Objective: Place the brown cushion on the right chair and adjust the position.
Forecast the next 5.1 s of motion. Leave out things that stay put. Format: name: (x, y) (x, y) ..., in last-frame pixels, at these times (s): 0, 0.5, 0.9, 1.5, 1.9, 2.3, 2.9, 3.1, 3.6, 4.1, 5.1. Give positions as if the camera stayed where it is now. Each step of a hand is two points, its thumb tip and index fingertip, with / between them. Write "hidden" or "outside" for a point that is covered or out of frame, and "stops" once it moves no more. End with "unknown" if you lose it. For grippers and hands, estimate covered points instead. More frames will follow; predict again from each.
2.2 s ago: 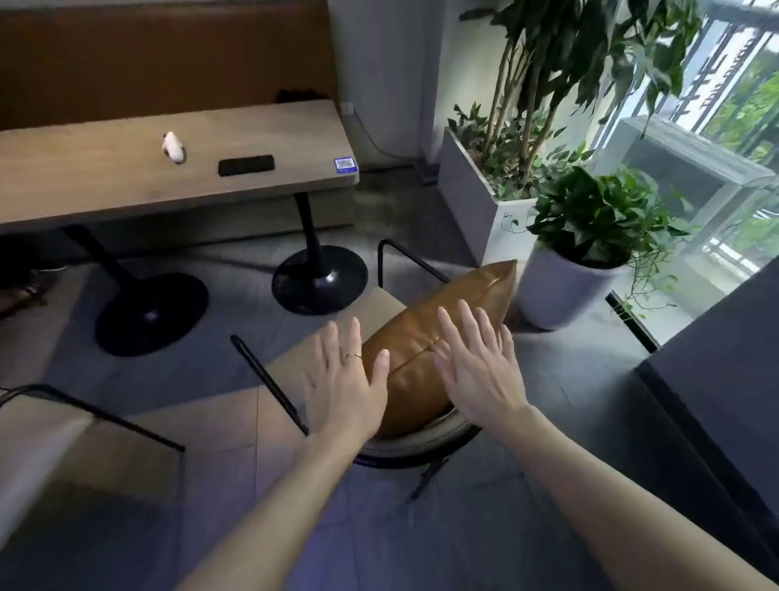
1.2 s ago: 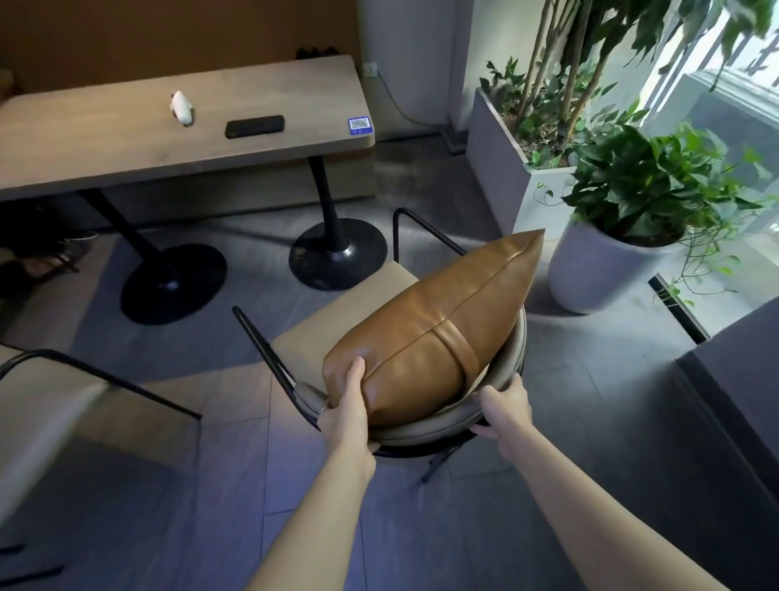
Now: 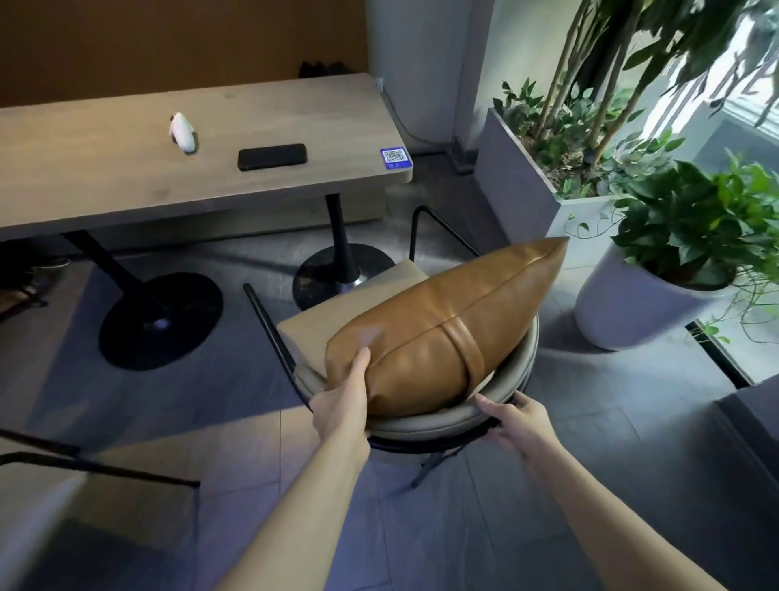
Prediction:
brown leather cushion: (441, 329) (393, 303) (347, 277) (318, 262) (316, 260) (305, 244) (312, 257) (307, 262) (305, 260) (299, 267) (301, 271)
beige chair with black metal frame: (408, 359) (377, 345) (349, 331) (334, 321) (336, 332) (336, 333) (316, 343) (311, 350) (307, 346) (300, 352) (301, 358)
left hand: (368, 344)/(345, 384) (313, 293)/(284, 324) (266, 255)/(237, 285) (236, 229)/(210, 268) (254, 265)/(195, 271) (376, 261)/(354, 188) (384, 302)/(393, 232) (380, 310)/(390, 241) (380, 307)/(386, 236) (381, 316)/(387, 242) (387, 315)/(389, 242)
right hand: (475, 405)/(483, 404) (405, 360)/(439, 364) (349, 323)/(407, 336) (312, 310)/(372, 328) (350, 303)/(394, 322) (385, 292)/(419, 297) (389, 293)/(429, 274) (385, 303)/(424, 284) (377, 294)/(423, 275) (380, 302)/(429, 283) (379, 301)/(430, 282)

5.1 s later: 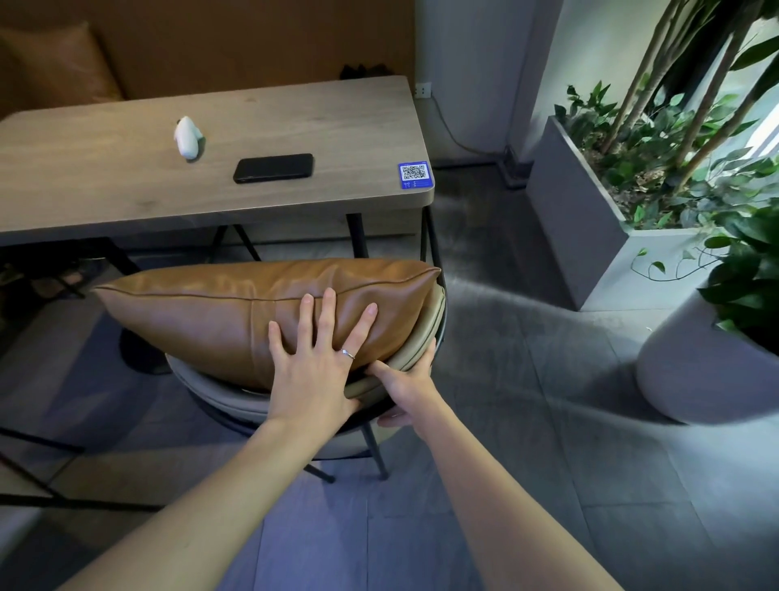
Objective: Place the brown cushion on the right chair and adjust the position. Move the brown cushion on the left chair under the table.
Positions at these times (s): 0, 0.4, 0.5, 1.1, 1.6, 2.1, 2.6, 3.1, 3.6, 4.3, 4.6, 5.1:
brown leather cushion: (268, 314) (278, 311) (317, 297) stops
beige chair with black metal frame: (298, 390) (323, 388) (332, 388) (354, 346) stops
beige chair with black metal frame: (30, 506) (30, 506) (30, 506) (30, 506) (30, 506) (30, 506) outside outside outside outside outside outside
left hand: (365, 387)/(365, 299) (346, 372)/(347, 304) (319, 371)/(317, 316) unknown
right hand: (358, 365)/(435, 339) (366, 384)/(401, 368) (369, 401)/(385, 393) outside unknown

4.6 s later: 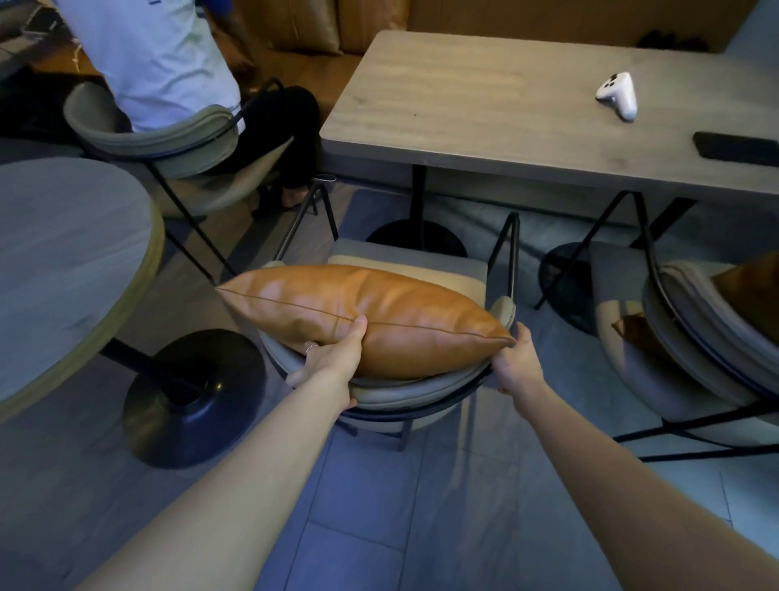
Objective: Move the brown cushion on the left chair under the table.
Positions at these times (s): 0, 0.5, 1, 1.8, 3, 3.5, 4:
brown leather cushion: (365, 319) (413, 282) (418, 295) (416, 292) (428, 288) (436, 287) (443, 287)
beige chair with black metal frame: (389, 347) (409, 327) (397, 327) (393, 325) (404, 321) (408, 317) (414, 321)
left hand: (371, 305)/(314, 338) (351, 294)/(327, 315) (310, 312)/(294, 304) (299, 303)/(280, 299) (307, 302)/(295, 293) (314, 296)/(303, 291) (320, 296)/(307, 295)
right hand: (476, 330)/(512, 322) (428, 336)/(475, 339) (405, 345)/(438, 347) (382, 337)/(437, 347) (315, 337)/(344, 338) (319, 339)/(352, 340) (328, 339)/(356, 334)

